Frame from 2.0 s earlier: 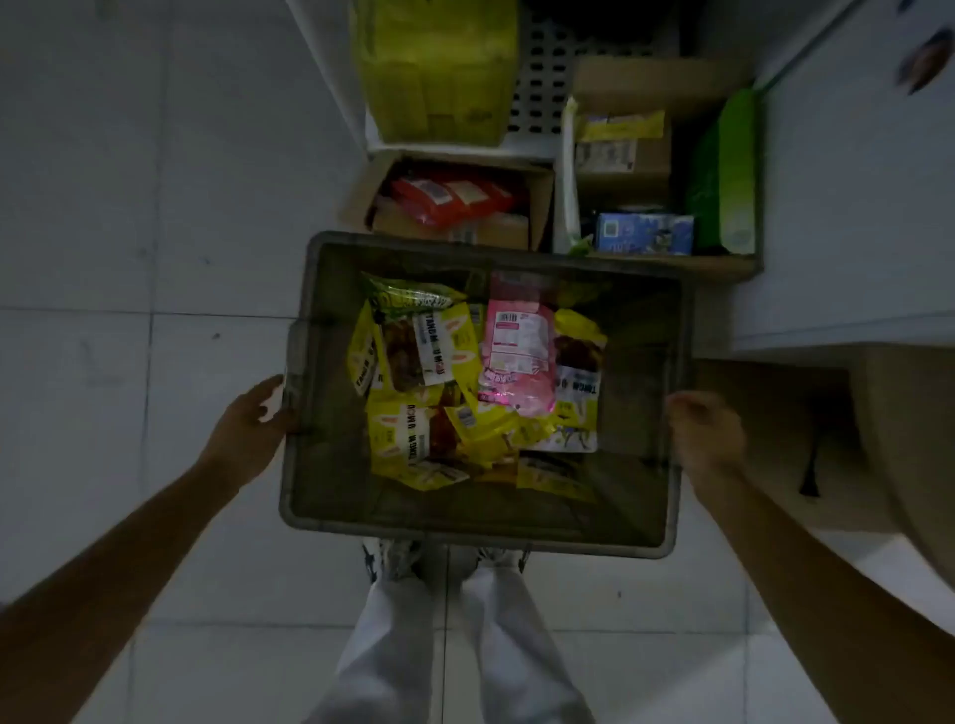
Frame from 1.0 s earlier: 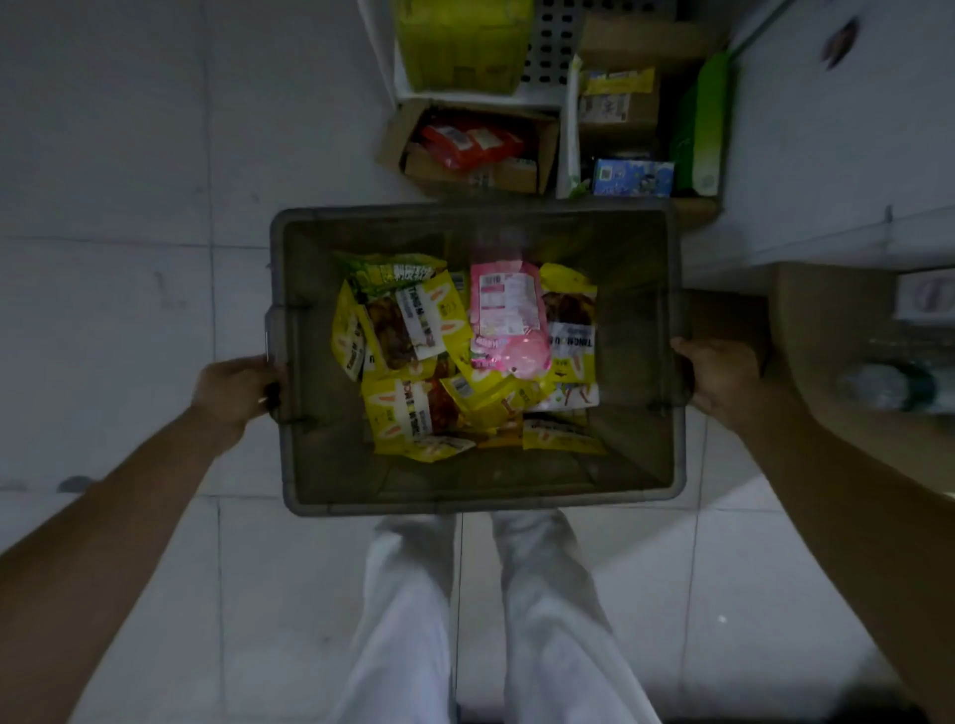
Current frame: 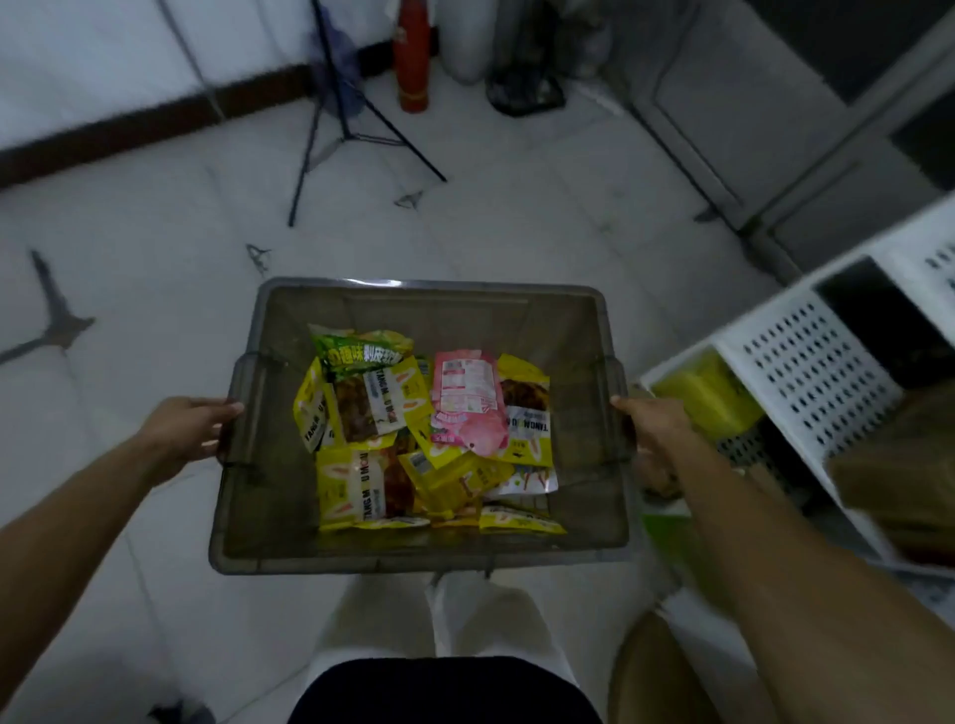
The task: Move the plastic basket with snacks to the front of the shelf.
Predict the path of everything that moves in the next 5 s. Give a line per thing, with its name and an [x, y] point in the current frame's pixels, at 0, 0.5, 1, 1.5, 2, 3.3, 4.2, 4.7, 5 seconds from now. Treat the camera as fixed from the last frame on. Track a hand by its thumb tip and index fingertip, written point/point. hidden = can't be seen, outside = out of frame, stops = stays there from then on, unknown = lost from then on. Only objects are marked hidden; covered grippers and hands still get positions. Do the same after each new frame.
gray translucent plastic basket: [427, 427] [226, 388] [79, 297] outside outside outside outside stops
left hand: [242, 409]/[237, 408] outside outside outside outside outside outside outside outside
right hand: [609, 398]/[616, 413] [397, 280]/[415, 297] [225, 180]/[244, 184] [46, 105]/[63, 110] outside outside outside outside outside

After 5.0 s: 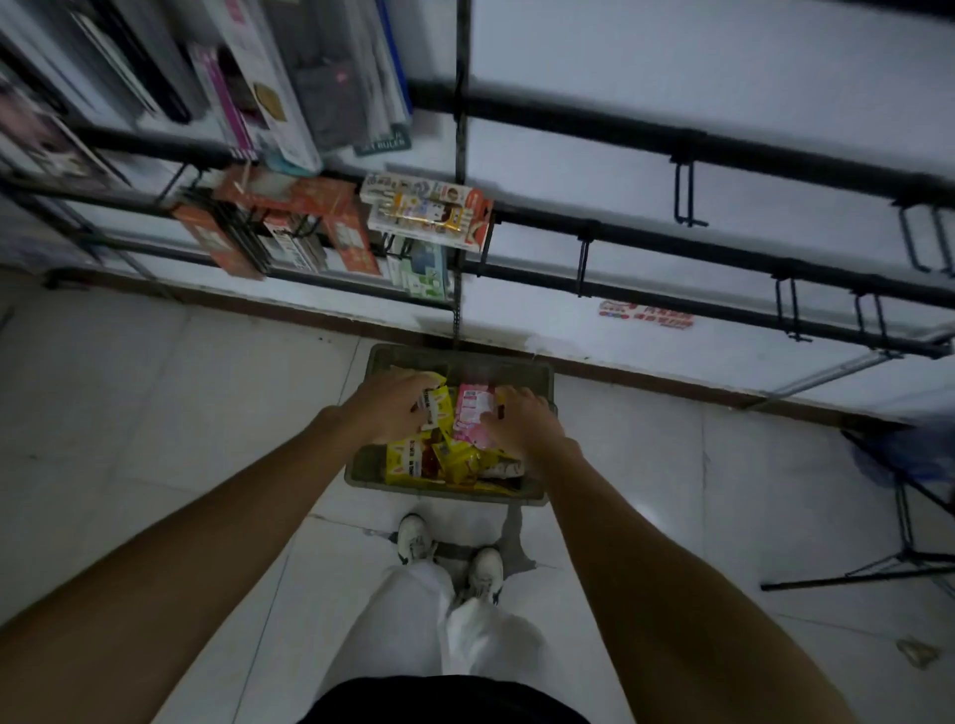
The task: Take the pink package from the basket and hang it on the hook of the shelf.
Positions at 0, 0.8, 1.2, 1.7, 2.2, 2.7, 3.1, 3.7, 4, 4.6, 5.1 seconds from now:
pink candy package: [473, 412] [473, 412] [473, 412] [473, 412] [473, 412] [470, 411] [467, 423] [455, 441] [434, 423] [465, 391] [531, 330]
left hand: [426, 408]/[436, 374] [408, 401]/[419, 382] [444, 413]/[445, 394] [446, 440]/[450, 424] [455, 449]/[458, 430] [452, 442]/[459, 429] [452, 454]/[457, 443] [442, 438]/[439, 431] [412, 419]/[416, 414] [411, 347]/[418, 338] [464, 322]/[441, 296]
right hand: [486, 419]/[494, 402] [455, 395]/[469, 385] [476, 415]/[482, 408] [479, 449]/[487, 426] [485, 445]/[487, 427] [477, 447]/[487, 428] [484, 452]/[483, 445] [478, 430]/[480, 430] [464, 415]/[464, 413] [519, 320]/[514, 330] [597, 217]/[578, 230]

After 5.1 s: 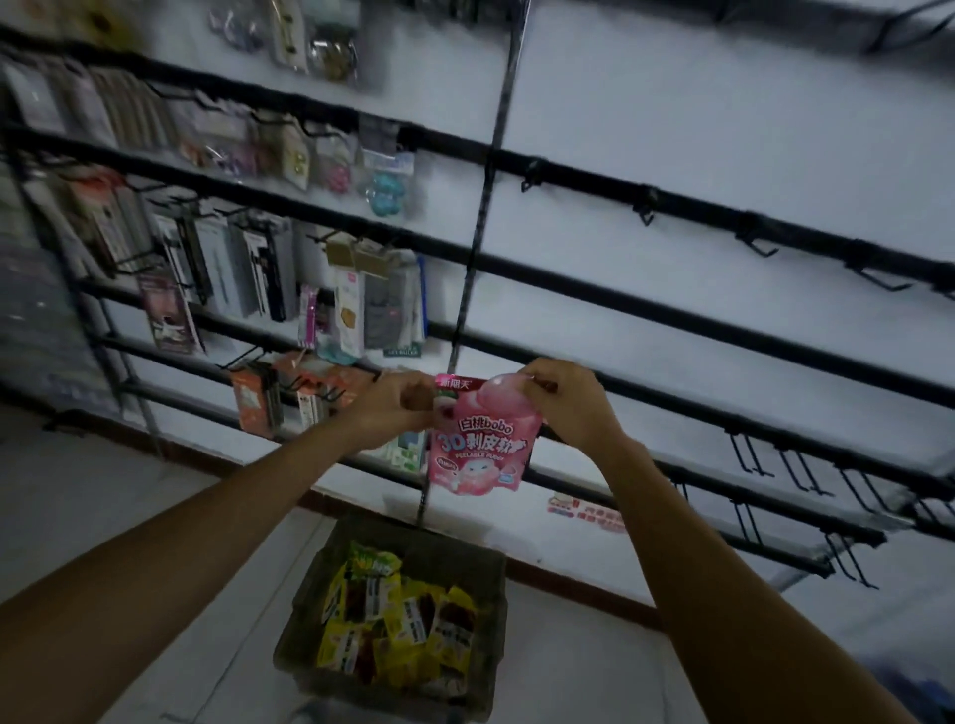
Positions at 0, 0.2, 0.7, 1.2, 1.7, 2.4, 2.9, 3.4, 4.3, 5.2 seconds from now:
pink candy package: [485, 434] [497, 409] [529, 317] [533, 220] [549, 126] [559, 77] [568, 74] [573, 68] [571, 83] [571, 94]
left hand: [449, 423]/[439, 409] [465, 392]/[452, 385] [493, 286]/[487, 280] [503, 168]/[501, 163] [505, 70]/[506, 70] [519, 13]/[522, 13] [525, 21]/[523, 27] outside outside/[531, 5] [529, 68]/[525, 71]
right hand: [522, 381]/[512, 387] [541, 348]/[528, 353] [586, 254]/[584, 256] [603, 140]/[603, 146] [612, 31]/[608, 38] outside outside outside outside [618, 68]/[616, 67]

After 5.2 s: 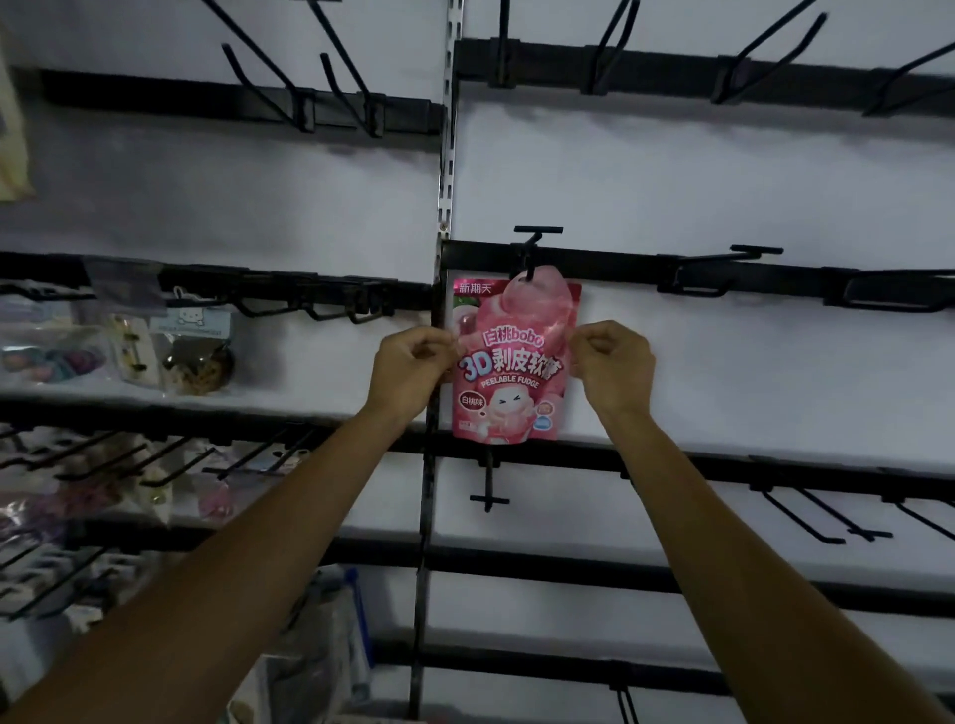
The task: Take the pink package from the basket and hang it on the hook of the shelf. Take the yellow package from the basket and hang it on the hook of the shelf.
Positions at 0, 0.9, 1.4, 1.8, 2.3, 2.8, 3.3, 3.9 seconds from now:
pink candy package: [513, 357] [509, 421] stops
left hand: [461, 348]/[456, 350] outside outside outside outside outside outside outside
right hand: [567, 336]/[566, 338] outside outside outside outside outside outside outside

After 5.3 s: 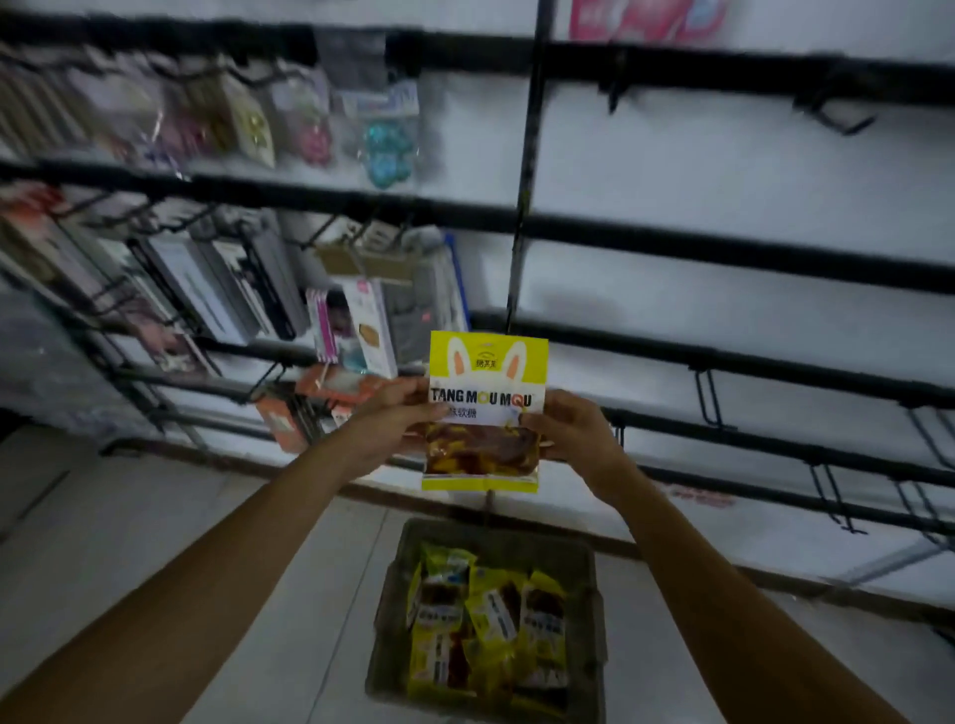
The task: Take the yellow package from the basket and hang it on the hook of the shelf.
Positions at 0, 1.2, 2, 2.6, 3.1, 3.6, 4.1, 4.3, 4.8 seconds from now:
yellow rabbit-ear candy package: [485, 412] outside outside outside outside outside outside hidden hidden
left hand: [448, 411]/[455, 392] outside outside outside outside [761, 126]/[794, 40] [642, 396]/[652, 358] [573, 525]/[578, 480] [468, 600]/[469, 570]
right hand: [522, 416]/[519, 407] outside outside outside outside [909, 101]/[924, 92] [683, 410]/[697, 374] [607, 510]/[614, 474] [506, 597]/[519, 572]

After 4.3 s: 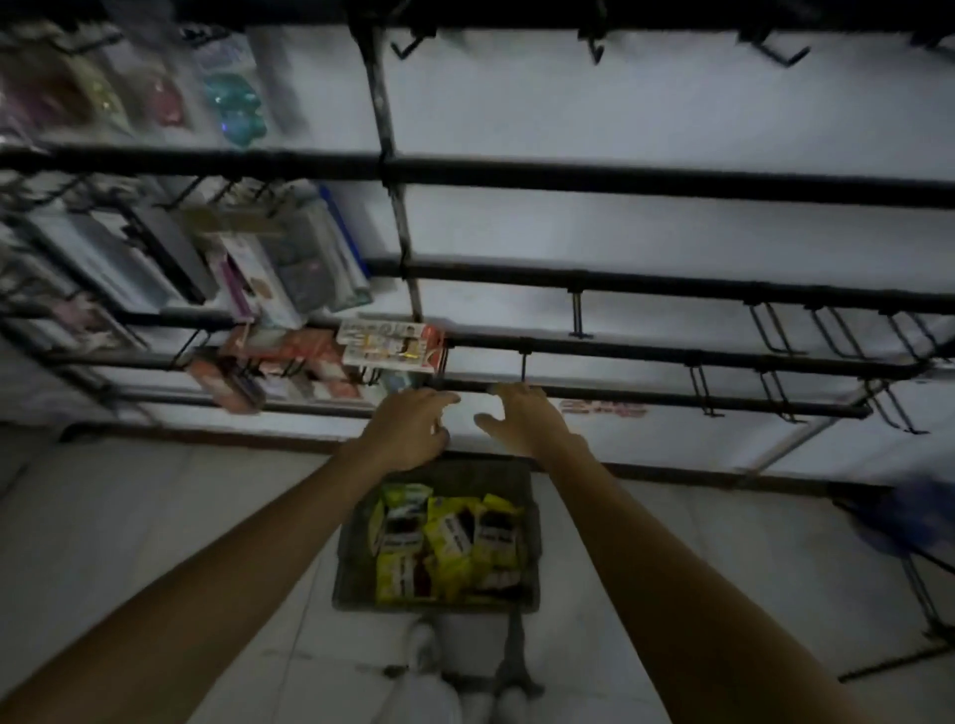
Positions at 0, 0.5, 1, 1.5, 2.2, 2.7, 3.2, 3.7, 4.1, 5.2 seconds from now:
yellow rabbit-ear candy package: [451, 534] [451, 534] [451, 534] [451, 534] [456, 536] [440, 549] [431, 534] [384, 493] [385, 398] [610, 38]
left hand: [449, 429]/[457, 393] [380, 506]/[384, 484] [355, 509]/[369, 495] [407, 550]/[406, 541] [430, 563]/[430, 551] [425, 575]/[423, 563] [408, 561]/[408, 555] [357, 517]/[360, 508] [344, 419]/[348, 408] [513, 101]/[512, 76]
right hand: [477, 414]/[491, 386] [413, 500]/[430, 482] [395, 488]/[408, 480] [461, 534]/[468, 519] [453, 529]/[451, 517] [450, 533]/[449, 530] [443, 533]/[440, 527] [413, 502]/[415, 492] [419, 415]/[422, 410] [685, 71]/[693, 58]

